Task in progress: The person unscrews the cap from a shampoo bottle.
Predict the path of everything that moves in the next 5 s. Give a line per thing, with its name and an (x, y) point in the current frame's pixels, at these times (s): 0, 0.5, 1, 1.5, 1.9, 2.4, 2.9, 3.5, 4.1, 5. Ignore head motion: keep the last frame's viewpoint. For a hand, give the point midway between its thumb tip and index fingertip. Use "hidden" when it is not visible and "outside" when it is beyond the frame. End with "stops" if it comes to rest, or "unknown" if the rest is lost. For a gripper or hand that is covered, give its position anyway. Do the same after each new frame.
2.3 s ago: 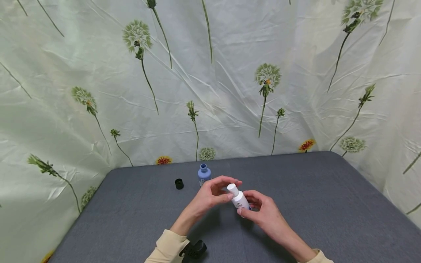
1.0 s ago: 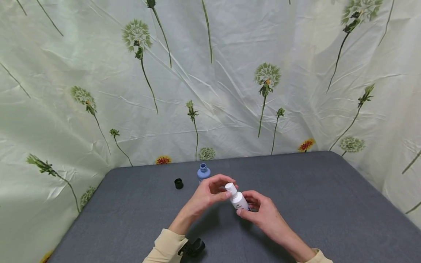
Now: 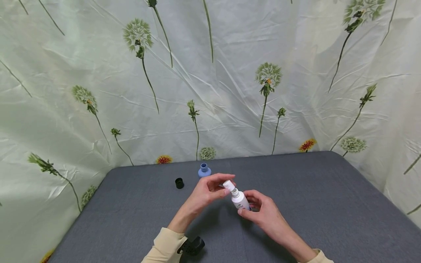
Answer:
white shampoo bottle: (241, 202) (241, 201) (241, 201) (241, 200) (242, 199) (242, 198) (244, 197) (248, 195) (250, 193) (262, 185)
white bottle cap: (229, 186) (227, 186) (226, 187) (228, 188) (227, 187) (226, 185) (227, 186) (227, 188) (228, 190) (241, 186)
left hand: (231, 185) (230, 188) (228, 189) (231, 185) (229, 186) (228, 184) (227, 187) (228, 191) (230, 193) (242, 188)
right hand: (236, 203) (236, 202) (237, 201) (237, 200) (237, 200) (238, 199) (240, 198) (243, 197) (246, 193) (259, 185)

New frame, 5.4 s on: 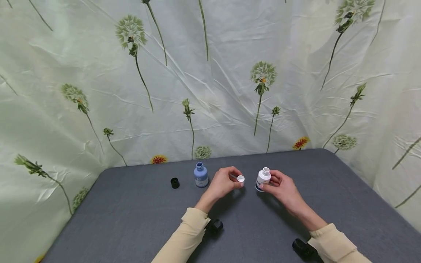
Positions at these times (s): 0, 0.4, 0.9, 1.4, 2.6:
white shampoo bottle: (263, 180) (269, 177) (273, 172) (278, 170) (280, 170)
white bottle cap: (241, 180) (246, 179) (251, 178) (256, 177) (259, 178)
left hand: (242, 183) (247, 182) (252, 180) (256, 179) (259, 181)
right hand: (260, 180) (266, 177) (271, 172) (276, 170) (278, 171)

